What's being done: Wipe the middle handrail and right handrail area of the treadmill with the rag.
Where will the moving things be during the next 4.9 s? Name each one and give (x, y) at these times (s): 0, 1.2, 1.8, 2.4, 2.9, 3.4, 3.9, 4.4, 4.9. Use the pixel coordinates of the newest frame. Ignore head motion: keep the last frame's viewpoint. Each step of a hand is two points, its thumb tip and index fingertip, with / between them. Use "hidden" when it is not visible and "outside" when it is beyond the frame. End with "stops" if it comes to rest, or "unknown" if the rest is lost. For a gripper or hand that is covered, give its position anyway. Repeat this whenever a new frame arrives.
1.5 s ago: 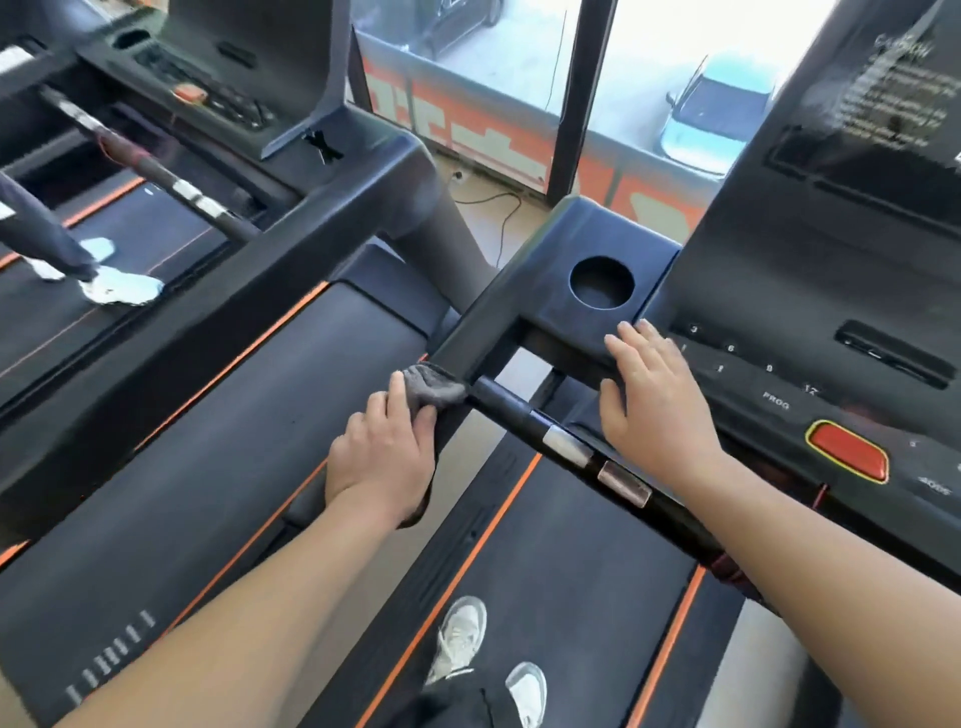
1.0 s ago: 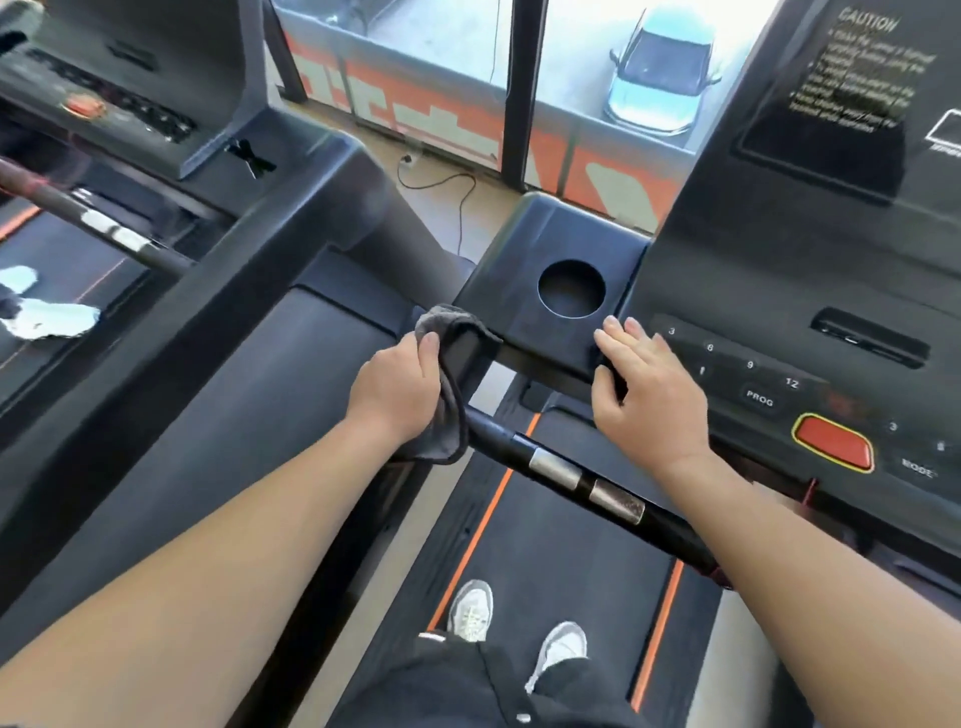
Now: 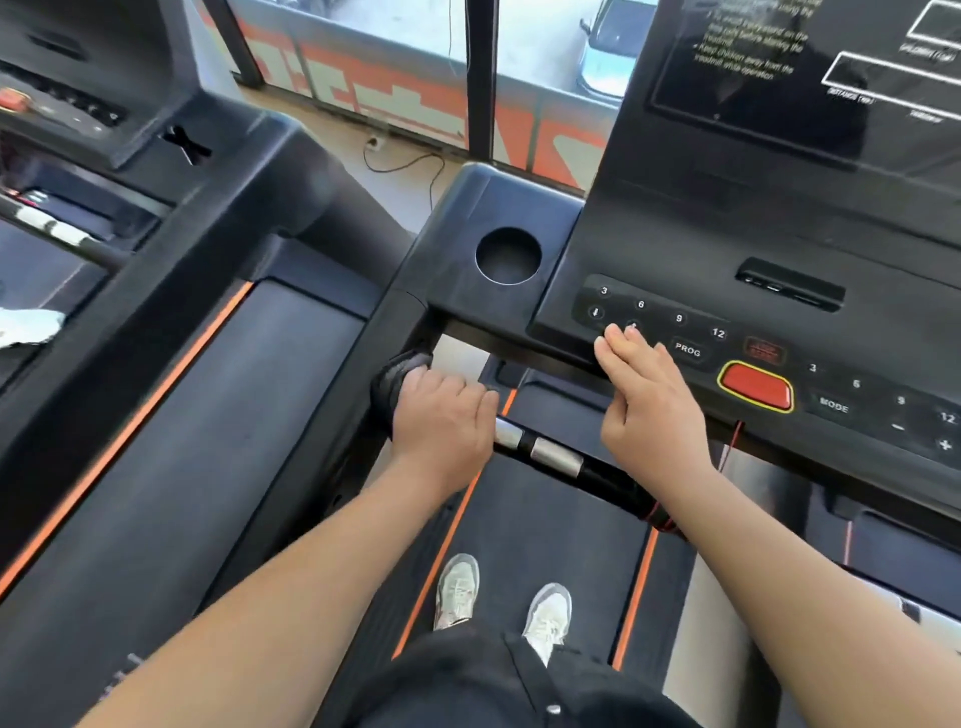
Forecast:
gray and maroon rag: (402, 387) (472, 417) (440, 413) (535, 453) (530, 452) (576, 461) (491, 430) (584, 475) (598, 479)
left hand: (472, 394)/(465, 413) (548, 445)/(544, 440) (534, 416)/(513, 433) (639, 467)/(619, 479) (641, 474)/(602, 469) (640, 498)/(630, 458) (532, 421)/(516, 442) (666, 490)/(644, 492) (658, 481)/(632, 473)
right hand: (632, 405)/(608, 347) (655, 439)/(672, 388) (699, 566)/(735, 521) (713, 550)/(735, 528) (717, 548)/(739, 539) (709, 550)/(727, 534) (704, 553)/(722, 531) (777, 579)/(808, 512) (837, 609)/(861, 565)

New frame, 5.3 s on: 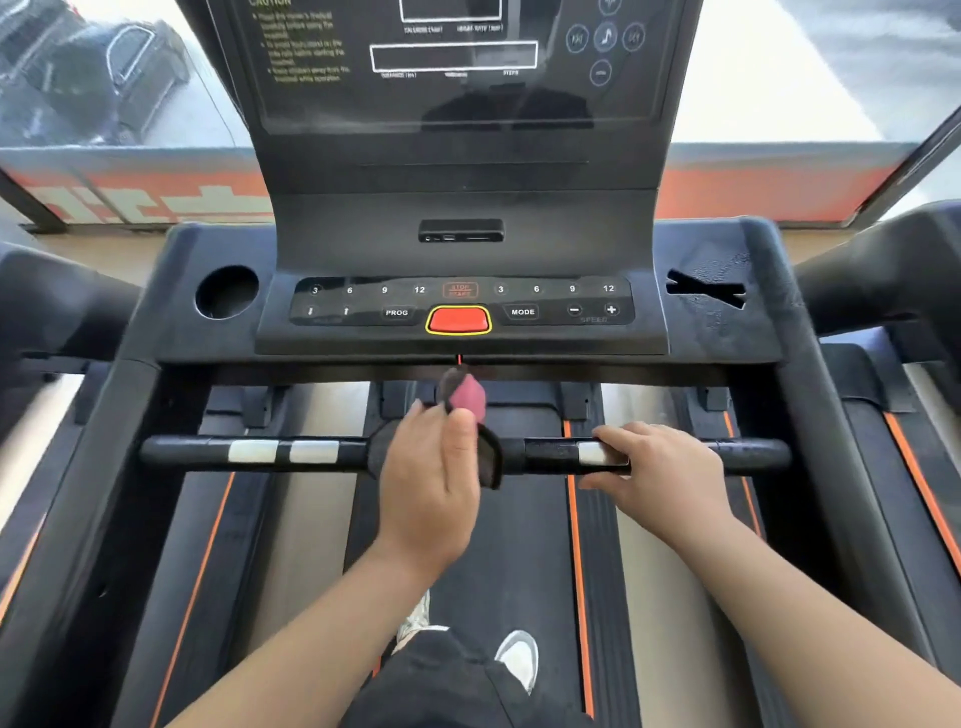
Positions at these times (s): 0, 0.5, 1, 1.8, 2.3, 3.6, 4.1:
gray and maroon rag: (447, 435) (488, 434) (522, 444) (588, 453) (592, 455) (658, 463) (733, 461)
left hand: (457, 414)/(477, 434) (567, 423)/(550, 422) (590, 444)/(565, 444) (632, 454)/(629, 428) (632, 445)/(622, 427) (670, 473)/(679, 418) (746, 464)/(743, 419)
right hand: (578, 475)/(598, 444) (588, 482)/(609, 458) (597, 476)/(612, 433) (659, 461)/(680, 445) (655, 467)/(686, 452) (834, 467)/(862, 455) (820, 468)/(861, 456)

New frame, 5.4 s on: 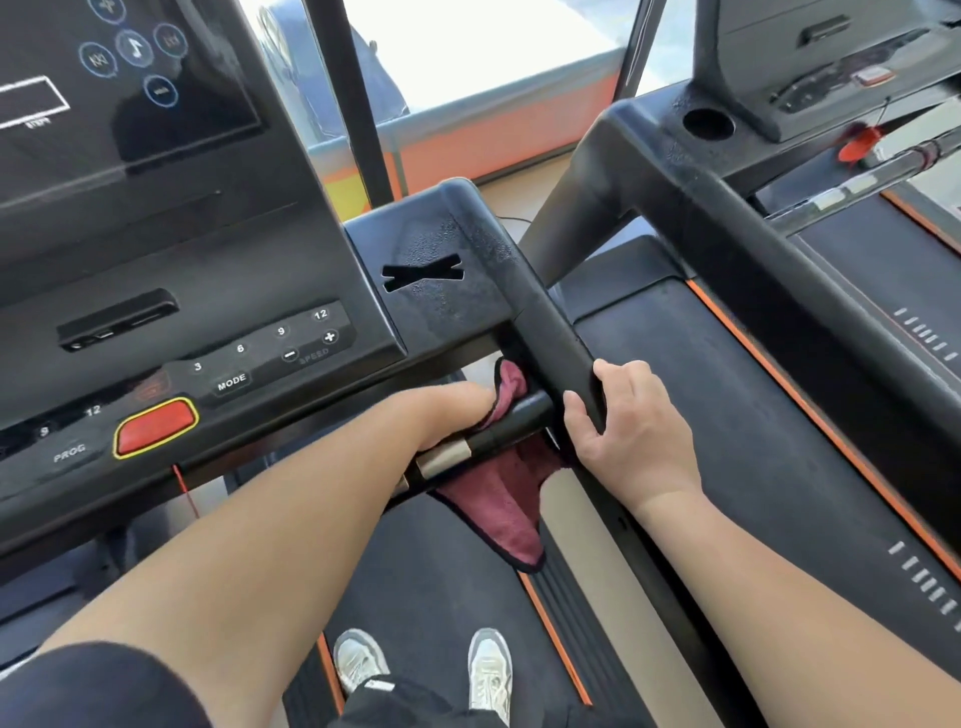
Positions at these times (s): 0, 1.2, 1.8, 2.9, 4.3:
gray and maroon rag: (499, 480) (503, 423) (500, 409) (314, 513) (447, 255)
left hand: (500, 396)/(494, 418) (530, 448)/(511, 424) (517, 414)/(502, 417) (320, 525)/(308, 508) (477, 270)/(468, 277)
right hand: (576, 397)/(603, 374) (577, 395)/(607, 375) (577, 396)/(605, 375) (518, 411)/(516, 380) (512, 281)/(516, 255)

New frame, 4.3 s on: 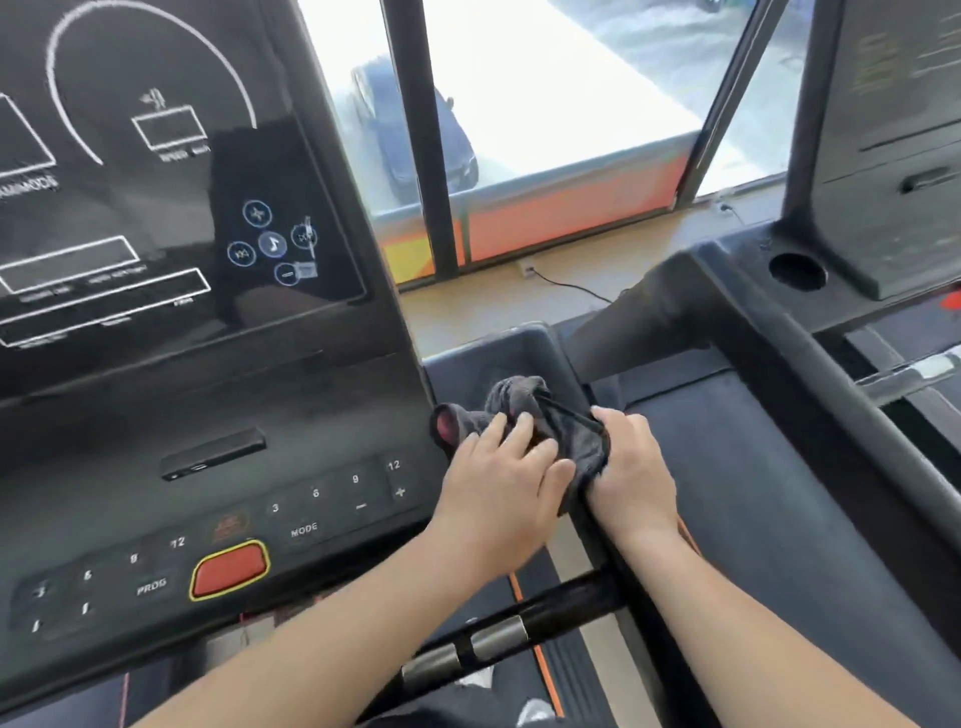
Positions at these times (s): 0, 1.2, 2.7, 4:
gray and maroon rag: (526, 428) (503, 394) (505, 479) (574, 423)
left hand: (556, 457)/(543, 446) (540, 419)/(520, 365) (561, 551)/(539, 485) (643, 460)/(631, 444)
right hand: (585, 445)/(590, 415) (586, 431)/(595, 416) (584, 427)/(593, 413) (719, 559)/(704, 578)

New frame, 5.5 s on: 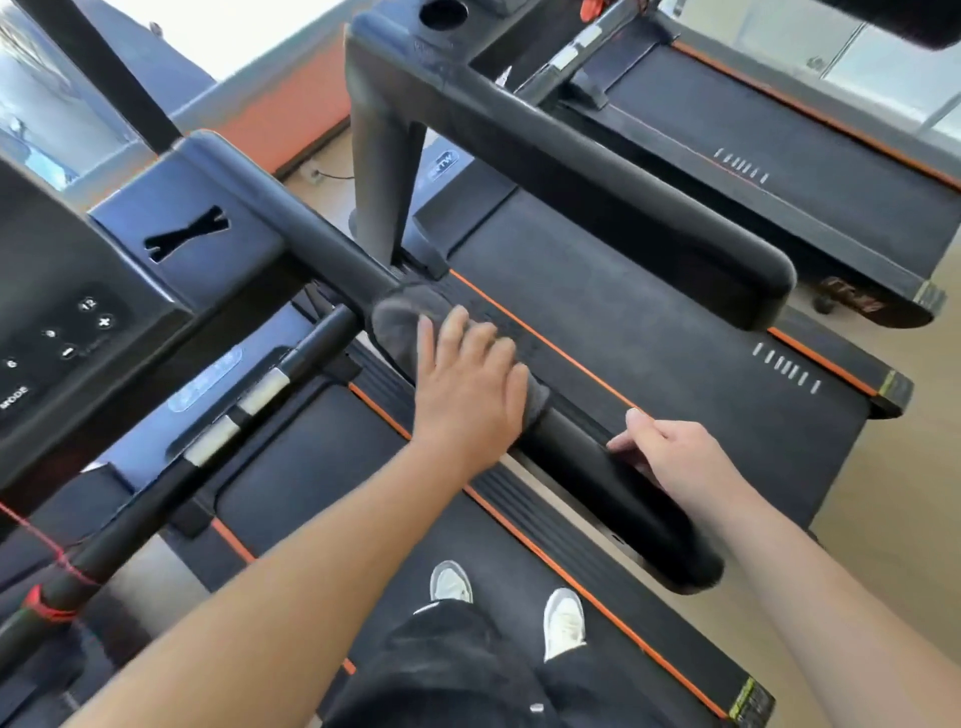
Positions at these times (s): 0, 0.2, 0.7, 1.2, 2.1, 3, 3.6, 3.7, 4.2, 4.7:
gray and maroon rag: (443, 348) (578, 441) (642, 498) (668, 525) (461, 374) (663, 525) (646, 528) (619, 504) (438, 326) (326, 257)
left hand: (517, 370)/(506, 354) (592, 455)/(590, 417) (662, 497)/(660, 462) (681, 534)/(683, 494) (474, 326)/(385, 351) (765, 574)/(760, 535) (539, 491)/(558, 463) (504, 469)/(520, 439) (343, 327)/(363, 313) (243, 272)/(257, 256)
right hand: (632, 414)/(607, 456) (663, 435)/(658, 482) (695, 458)/(680, 488) (711, 443)/(705, 476) (525, 357)/(529, 381) (742, 479)/(713, 480) (616, 461)/(617, 469) (585, 437)/(589, 443) (397, 326)/(437, 286) (292, 256)/(322, 207)

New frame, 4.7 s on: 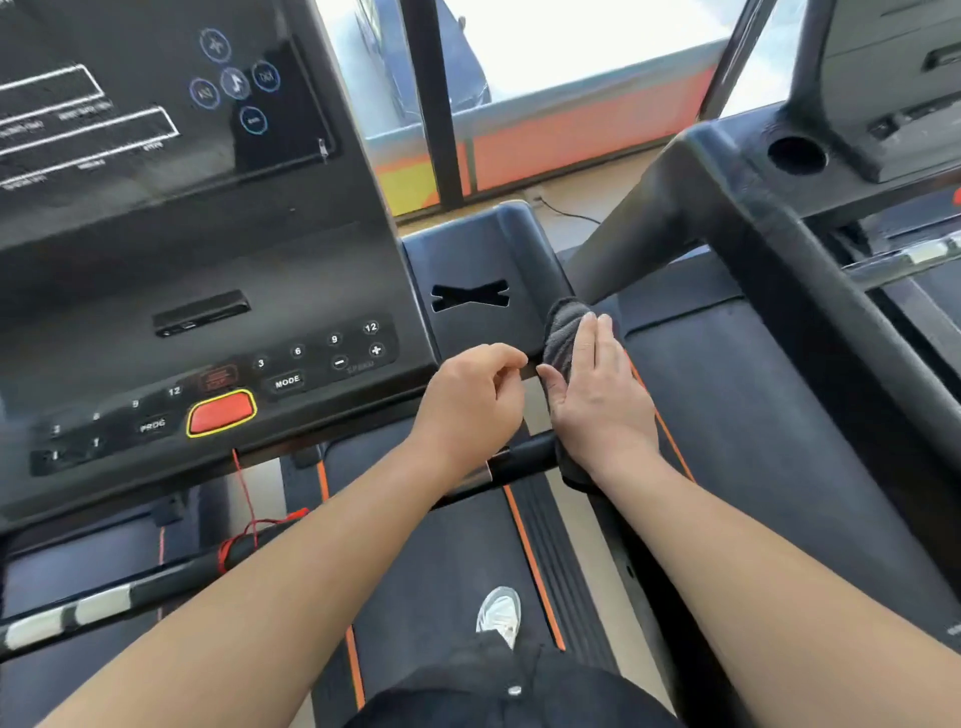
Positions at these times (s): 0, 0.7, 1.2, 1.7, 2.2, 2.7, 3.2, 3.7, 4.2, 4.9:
gray and maroon rag: (575, 375) (512, 293) (567, 393) (421, 483) (588, 450) (664, 520) outside outside outside outside
left hand: (507, 373)/(525, 360) (447, 386)/(465, 376) (422, 460)/(442, 450) (338, 514)/(360, 507) (518, 513)/(543, 496) (606, 564)/(634, 533) outside outside outside outside
right hand: (547, 364)/(594, 323) (457, 296)/(478, 241) (529, 416)/(531, 374) (362, 520)/(365, 499) (588, 463)/(633, 410) (693, 545)/(699, 511) outside outside outside outside

